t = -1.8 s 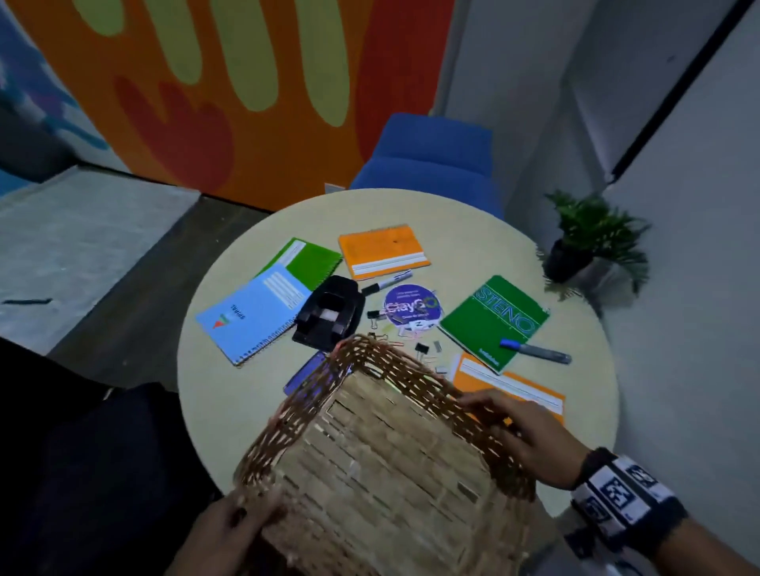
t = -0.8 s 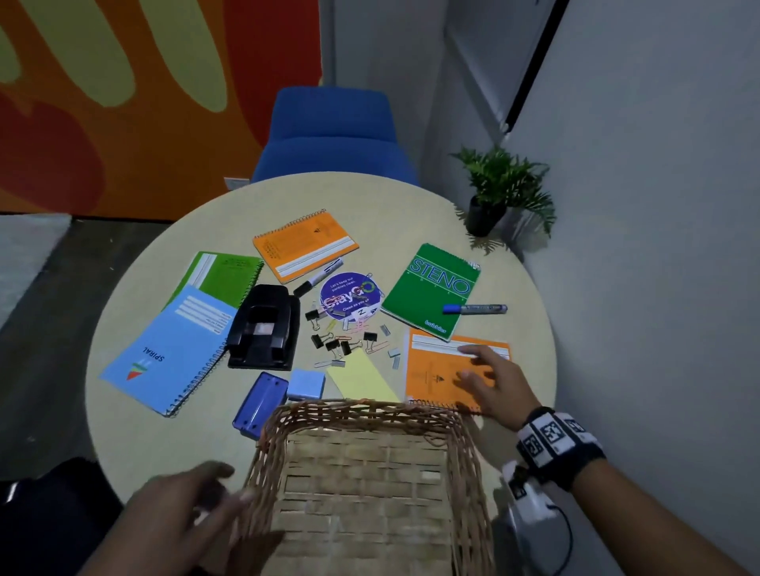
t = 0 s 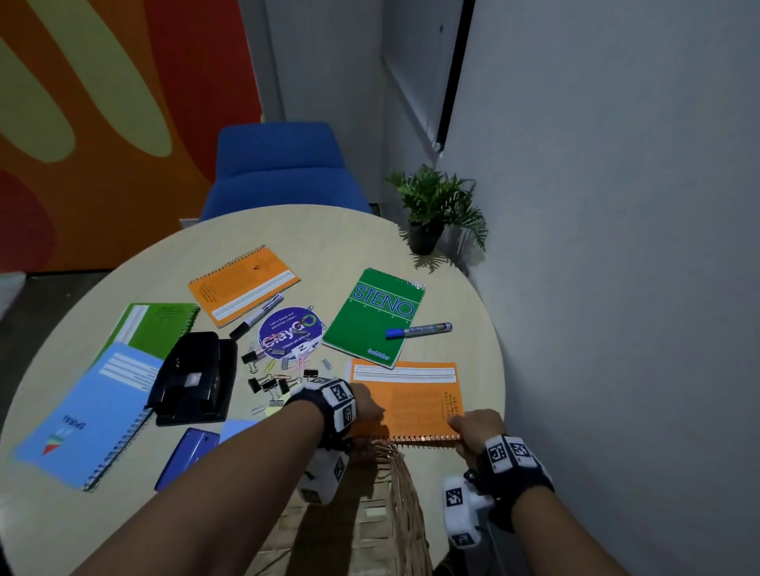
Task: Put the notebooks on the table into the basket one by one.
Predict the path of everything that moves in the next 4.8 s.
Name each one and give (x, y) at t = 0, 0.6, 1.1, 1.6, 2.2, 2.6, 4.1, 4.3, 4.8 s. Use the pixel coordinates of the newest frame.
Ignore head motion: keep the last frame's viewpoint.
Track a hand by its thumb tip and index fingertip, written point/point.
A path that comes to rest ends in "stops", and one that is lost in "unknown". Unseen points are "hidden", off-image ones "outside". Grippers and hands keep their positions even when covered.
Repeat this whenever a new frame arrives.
orange spiral notebook: (406, 401) (392, 397) (309, 552) (333, 561) (317, 481) stops
dark green steno pad: (374, 316) (374, 316) (374, 316) (374, 316) (374, 316) (374, 316) (339, 548) (338, 572) (335, 544)
left hand: (378, 423)/(361, 428) (371, 367)/(377, 316) (292, 510)/(308, 494) (308, 537)/(283, 542) (334, 324)/(327, 334) (334, 331)/(324, 334) outside outside outside/(296, 511)
right hand: (446, 420)/(450, 429) (454, 386)/(444, 386) (365, 452)/(362, 450) (362, 467)/(364, 467) (393, 358)/(395, 366) (391, 354)/(391, 361) (405, 426)/(406, 453) (379, 481)/(381, 456) (375, 448)/(358, 437)

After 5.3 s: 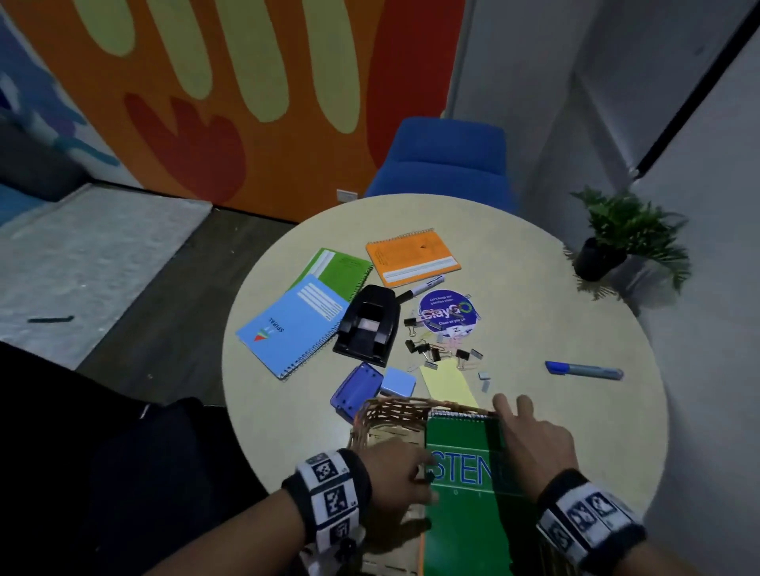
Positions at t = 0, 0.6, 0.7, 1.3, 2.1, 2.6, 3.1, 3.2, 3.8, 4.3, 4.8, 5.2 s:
dark green steno pad: (469, 499) (488, 428) (488, 428) (488, 428) (488, 428) hidden hidden hidden hidden hidden hidden hidden
light blue spiral notebook: (293, 325) (303, 327) (301, 329) (398, 412) (439, 453) (439, 453) (439, 453) (439, 453) (439, 453) hidden hidden hidden
lime green spiral notebook: (337, 272) (337, 272) (337, 272) (337, 272) (337, 272) (325, 278) (278, 269) (263, 264) (463, 445) (493, 395) stops
left hand: (441, 492)/(437, 463) (271, 324)/(252, 320) (268, 331)/(254, 334) (356, 414)/(357, 417) (353, 336)/(350, 346) (304, 294)/(285, 305) (268, 296)/(269, 288) (263, 299)/(266, 283) (440, 471)/(443, 412) (422, 353)/(423, 344) (375, 232)/(363, 234) (387, 258)/(379, 258)
right hand: (505, 448)/(502, 401) (292, 363)/(307, 359) (296, 364)/(302, 365) (442, 432)/(436, 423) (422, 362)/(433, 380) (307, 302)/(323, 302) (302, 305)/(324, 297) (303, 304)/(328, 291) (524, 532)/(524, 504) (522, 397)/(529, 393) (458, 268)/(456, 269) (449, 261)/(447, 268)

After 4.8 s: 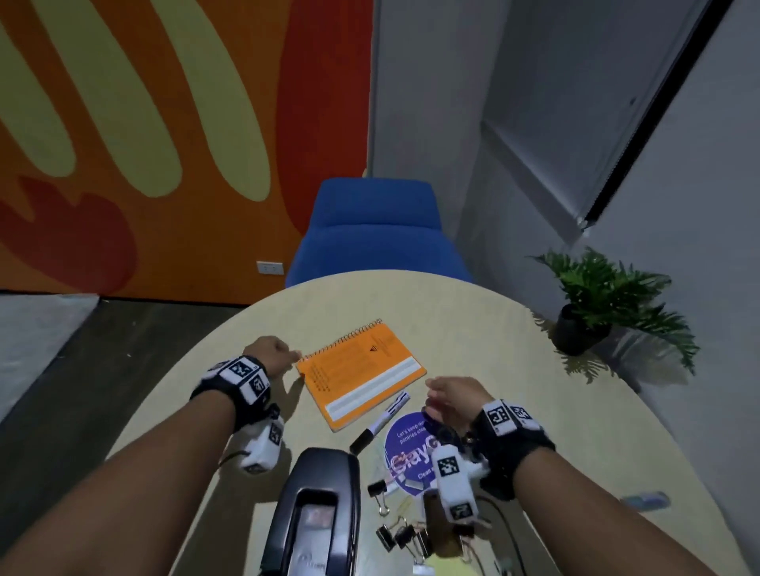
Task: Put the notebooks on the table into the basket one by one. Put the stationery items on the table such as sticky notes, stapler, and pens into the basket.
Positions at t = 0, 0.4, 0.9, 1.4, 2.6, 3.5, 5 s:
orange spiral notebook: (360, 373) (373, 366) (387, 346) outside outside outside outside
left hand: (302, 351)/(286, 353) (325, 378)/(315, 377) (372, 344)/(370, 341) outside outside outside outside
right hand: (426, 387)/(422, 385) (410, 371)/(410, 380) (400, 359)/(393, 361) outside outside outside outside

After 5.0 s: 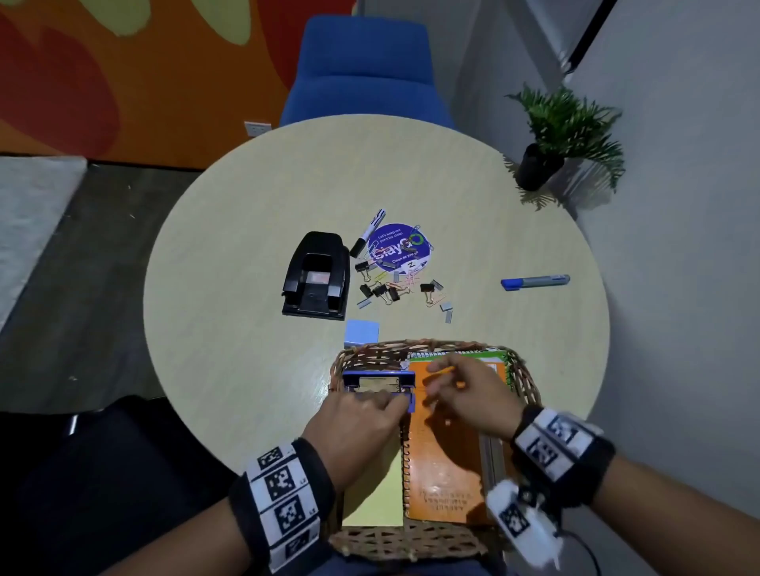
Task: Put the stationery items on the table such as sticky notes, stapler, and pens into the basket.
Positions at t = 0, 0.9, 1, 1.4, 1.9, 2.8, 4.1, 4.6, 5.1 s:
blue stapler: (378, 387) (364, 401) (365, 400) (370, 383) (379, 379) stops
small blue sticky note pad: (362, 333) (369, 332) (373, 333) (369, 320) (394, 414) (381, 414) stops
white marker with black cap: (368, 233) (368, 233) (368, 233) (368, 233) (368, 233) (381, 218) (345, 423) (341, 461) (341, 461)
grey marker with blue cap: (536, 281) (536, 281) (536, 281) (536, 281) (536, 281) (529, 287) (358, 484) (353, 461) (353, 461)
left hand: (362, 454)/(386, 424) (365, 323)/(367, 317) (369, 329)/(367, 326) (365, 327)/(368, 304) (386, 408)/(383, 395) (388, 215)/(374, 211) (354, 455)/(357, 436) (351, 361)/(343, 359) (405, 295)/(397, 288)
right hand: (435, 387)/(424, 374) (383, 410)/(371, 399) (396, 416)/(378, 404) (401, 416)/(378, 384) (463, 389)/(454, 378) (547, 288)/(546, 286) (370, 466)/(359, 454) (409, 377)/(396, 377) (432, 286)/(433, 280)

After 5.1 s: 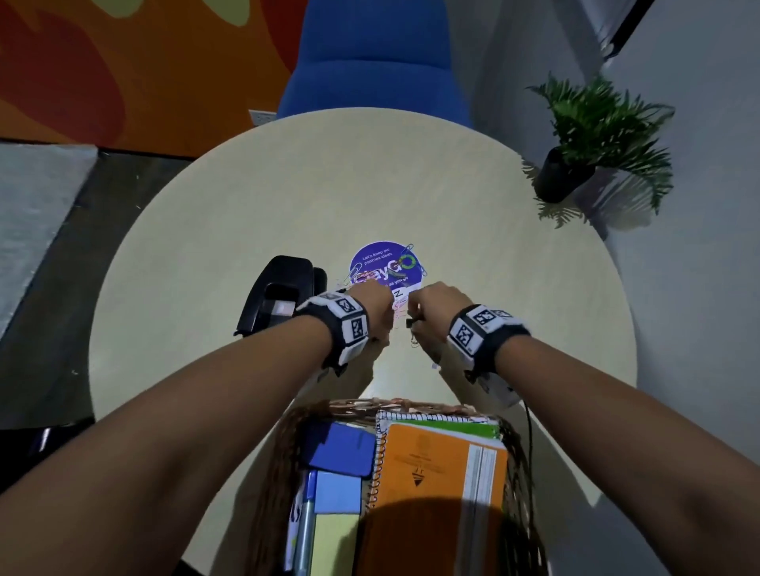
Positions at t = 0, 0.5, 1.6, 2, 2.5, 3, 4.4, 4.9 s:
black binder clip: (412, 322) hidden (343, 524) (343, 524) (343, 524) (343, 524) hidden hidden
left hand: (385, 334)/(377, 322) (386, 307)/(381, 303) (290, 401)/(293, 387) (357, 319)/(351, 314) (348, 309)/(343, 310) (321, 422)/(319, 406) (341, 321)/(351, 297) (338, 297)/(330, 286)
right hand: (419, 323)/(421, 315) (406, 314)/(412, 310) (343, 491)/(339, 480) (380, 329)/(376, 320) (361, 324)/(362, 315) (352, 332)/(361, 327) (438, 532)/(429, 512) (470, 501)/(462, 484)

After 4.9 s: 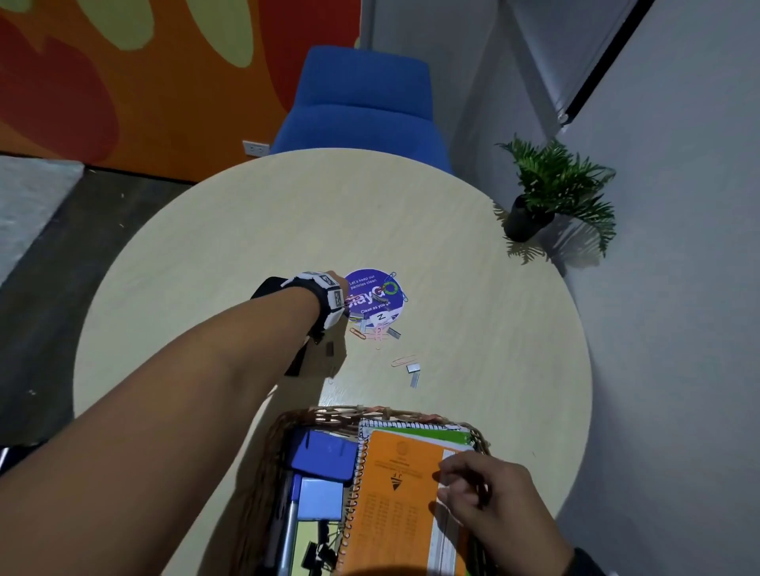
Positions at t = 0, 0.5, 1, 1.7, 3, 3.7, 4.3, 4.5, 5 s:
silver staple strip: (413, 367) (413, 367) (443, 365) (489, 362) hidden hidden hidden hidden hidden
left hand: (325, 317)/(318, 307) (321, 398)/(323, 398) (301, 526)/(308, 511) (353, 323)/(352, 310) (332, 472)/(339, 463) (338, 338)/(332, 338) (314, 465)/(318, 463) (281, 500)/(292, 504) (260, 307)/(244, 292)
right hand: (443, 504)/(437, 488) (441, 405)/(435, 394) (419, 370)/(410, 365) (499, 375)/(487, 366) (419, 386)/(413, 381) (429, 374)/(427, 375) (357, 438)/(341, 438) (327, 497)/(306, 498) (362, 449)/(348, 437)

